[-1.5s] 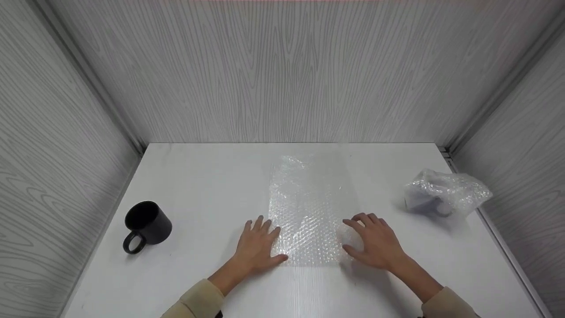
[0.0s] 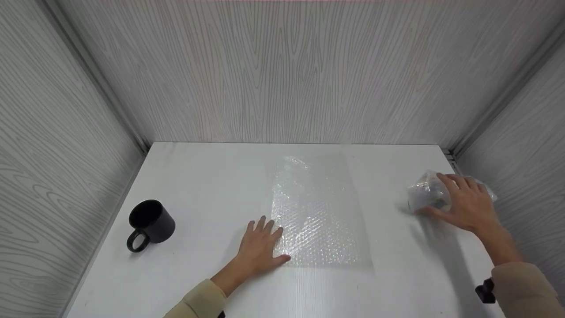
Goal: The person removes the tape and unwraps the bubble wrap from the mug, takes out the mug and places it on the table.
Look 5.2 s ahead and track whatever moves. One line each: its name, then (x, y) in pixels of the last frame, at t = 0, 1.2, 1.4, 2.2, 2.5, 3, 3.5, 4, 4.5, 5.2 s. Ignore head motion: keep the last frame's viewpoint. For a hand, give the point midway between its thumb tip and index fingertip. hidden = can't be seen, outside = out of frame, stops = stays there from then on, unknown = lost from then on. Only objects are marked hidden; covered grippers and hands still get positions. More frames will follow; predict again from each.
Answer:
bubble-wrapped mug: (443, 194) (439, 193) (438, 194) (440, 194) (439, 194) (436, 194) (433, 197) (430, 201) (425, 199) (404, 190)
right hand: (427, 189) (432, 185) (431, 185) (425, 183) (423, 184) (420, 186) (418, 187) (416, 192) (412, 190) (392, 186)

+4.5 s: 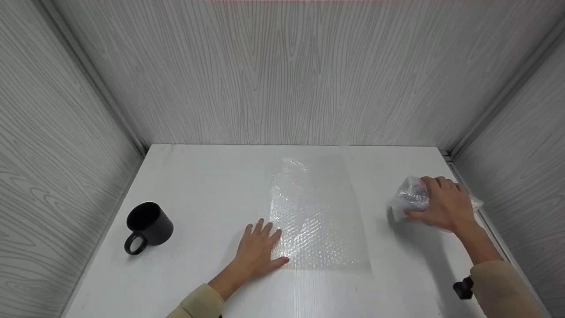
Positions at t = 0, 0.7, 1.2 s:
bubble-wrapped mug: (423, 201) (402, 192) (383, 194)
right hand: (410, 192) (390, 188) (372, 191)

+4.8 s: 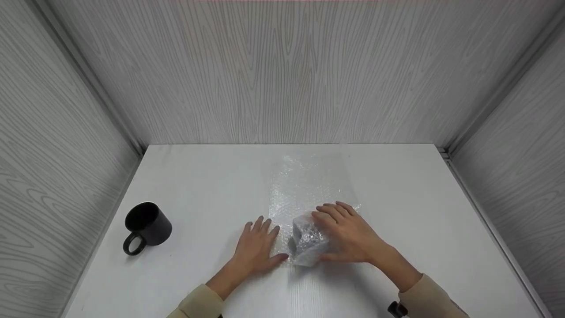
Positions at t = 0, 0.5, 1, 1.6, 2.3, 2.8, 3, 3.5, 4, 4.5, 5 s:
bubble-wrapped mug: (317, 237) (317, 236) (316, 236) (316, 235) (319, 235) (322, 233) (323, 232) (325, 230) stops
flat bubble wrap sheet: (314, 207) (314, 207) (314, 207) (314, 207) (305, 205) (295, 205) (292, 206) stops
left hand: (279, 237) (286, 228) (294, 225) (298, 225) (301, 226) (303, 226) (305, 227) (307, 228) stops
right hand: (312, 231) (320, 230) (325, 228) (327, 228) (330, 224) (334, 219) (336, 218) (337, 215) (320, 226) (318, 235) (318, 236)

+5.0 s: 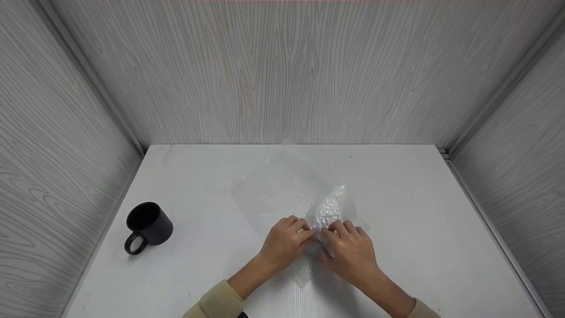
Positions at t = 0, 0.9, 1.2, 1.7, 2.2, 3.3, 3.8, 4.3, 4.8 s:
right hand: (319, 236) (320, 222) (319, 220) (318, 221) (317, 221) (316, 221) (316, 221) (317, 221) (322, 220)

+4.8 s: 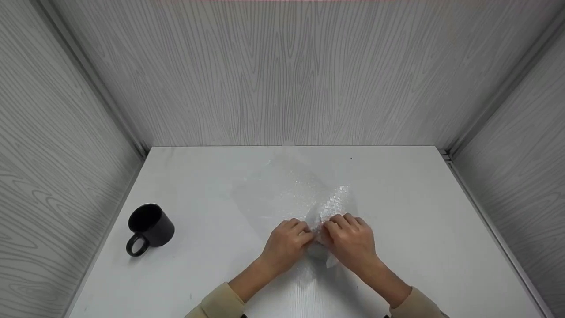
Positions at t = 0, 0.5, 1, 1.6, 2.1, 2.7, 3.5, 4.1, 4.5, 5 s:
bubble-wrapped mug: (327, 227) (327, 228) (327, 229) (329, 232) (330, 232) (331, 233) (332, 236) stops
right hand: (322, 222) (328, 222) (335, 223) (344, 227) (349, 230) (354, 230) (366, 234) (374, 237) (378, 239) (386, 242)

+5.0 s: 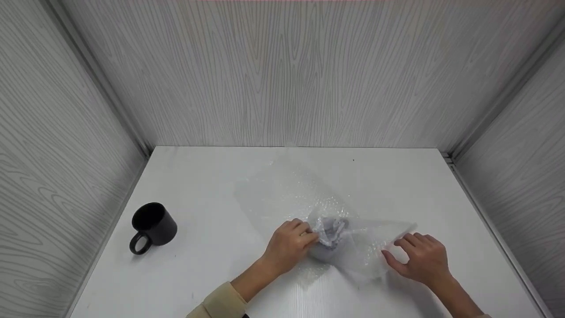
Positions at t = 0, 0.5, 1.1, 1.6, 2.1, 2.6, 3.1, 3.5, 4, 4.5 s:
right hand: (387, 244) (395, 248) (409, 232) (390, 218) (362, 215) (343, 224) (338, 230) (336, 235) stops

